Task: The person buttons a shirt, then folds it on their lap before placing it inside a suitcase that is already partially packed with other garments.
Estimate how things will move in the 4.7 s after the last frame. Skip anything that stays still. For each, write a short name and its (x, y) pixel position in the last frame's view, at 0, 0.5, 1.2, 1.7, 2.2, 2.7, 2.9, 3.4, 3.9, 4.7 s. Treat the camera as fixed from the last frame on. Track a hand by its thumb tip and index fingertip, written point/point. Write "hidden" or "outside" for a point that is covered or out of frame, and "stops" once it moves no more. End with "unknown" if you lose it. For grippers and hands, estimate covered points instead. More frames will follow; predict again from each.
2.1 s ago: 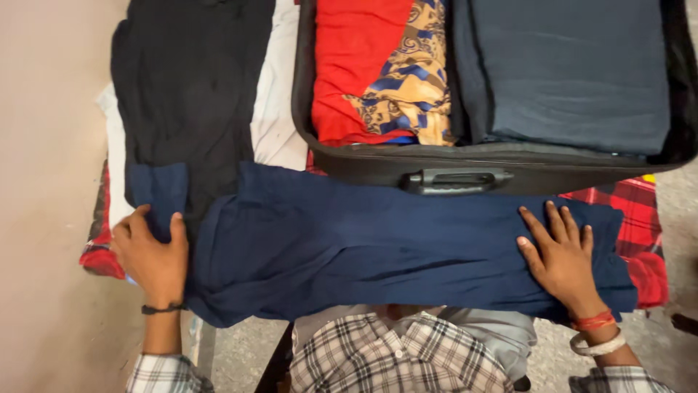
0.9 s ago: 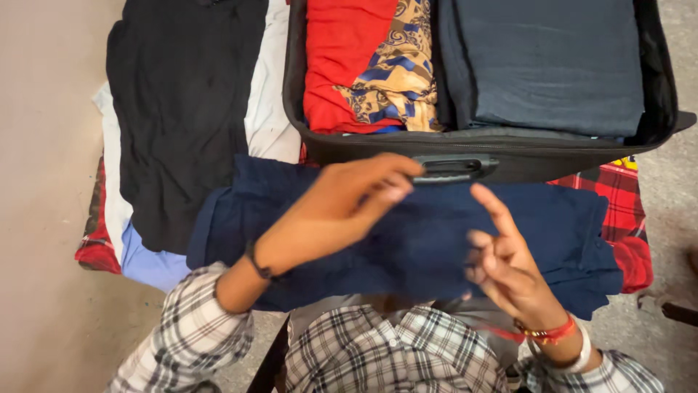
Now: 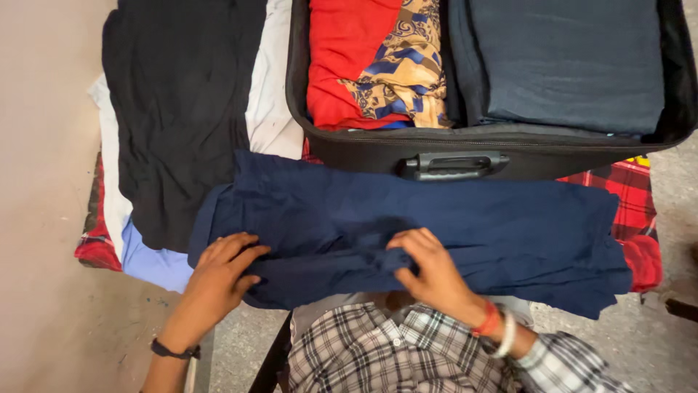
left hand: (258, 280)/(266, 248) (276, 250)/(280, 232) (277, 212)/(272, 209) (293, 205)/(292, 188) (308, 208)/(305, 187) (396, 267)/(402, 232) (408, 276)/(411, 237) (525, 283)/(536, 240) stops
right hand: (398, 271)/(391, 248) (574, 232)/(589, 192) (561, 243)/(569, 235) (573, 216)/(570, 225) (556, 224)/(571, 215) (511, 248)/(512, 215) (572, 242)/(609, 215) (607, 240)/(607, 240) (598, 252)/(596, 233) (626, 232)/(598, 248)

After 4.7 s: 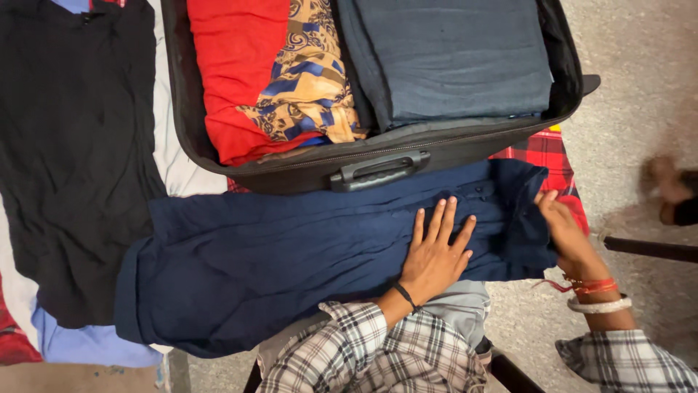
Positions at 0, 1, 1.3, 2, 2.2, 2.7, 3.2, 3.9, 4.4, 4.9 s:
navy blue shirt: (336, 249) (333, 248) (332, 247) (335, 248) (335, 248) (331, 246) (323, 248) stops
left hand: (470, 253)/(472, 215) (469, 253)/(471, 216) (469, 253)/(472, 216) (469, 255)/(473, 219) (472, 253)/(472, 216) (391, 231)/(418, 226) (403, 263)/(375, 220) (386, 286)/(373, 241) (429, 281)/(410, 240) (391, 229)/(399, 208)
right hand: (547, 189)/(528, 209) (561, 183)/(531, 176) (548, 205)/(538, 187) (512, 234)/(517, 189) (518, 230)/(531, 188) (411, 271)/(419, 213) (484, 240)/(488, 227) (482, 236)/(483, 234) (449, 239)/(445, 214) (430, 239)/(422, 220)

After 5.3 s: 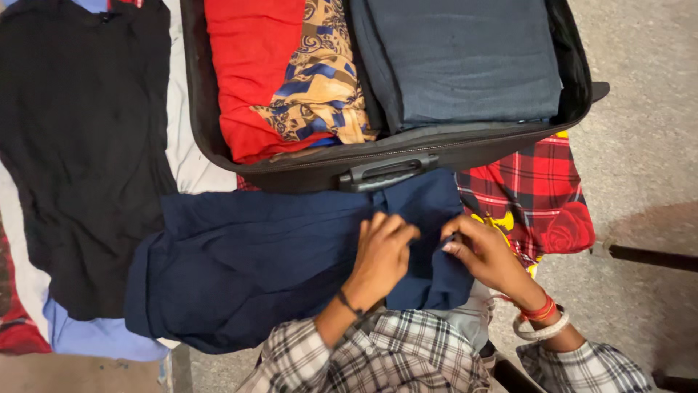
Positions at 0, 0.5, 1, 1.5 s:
left hand: (403, 247)/(415, 235) (443, 286)/(428, 268) (424, 292)/(408, 261) (423, 236)/(398, 222)
right hand: (442, 246)/(445, 234) (456, 238)/(458, 210) (461, 242)/(472, 213) (430, 240)/(455, 203)

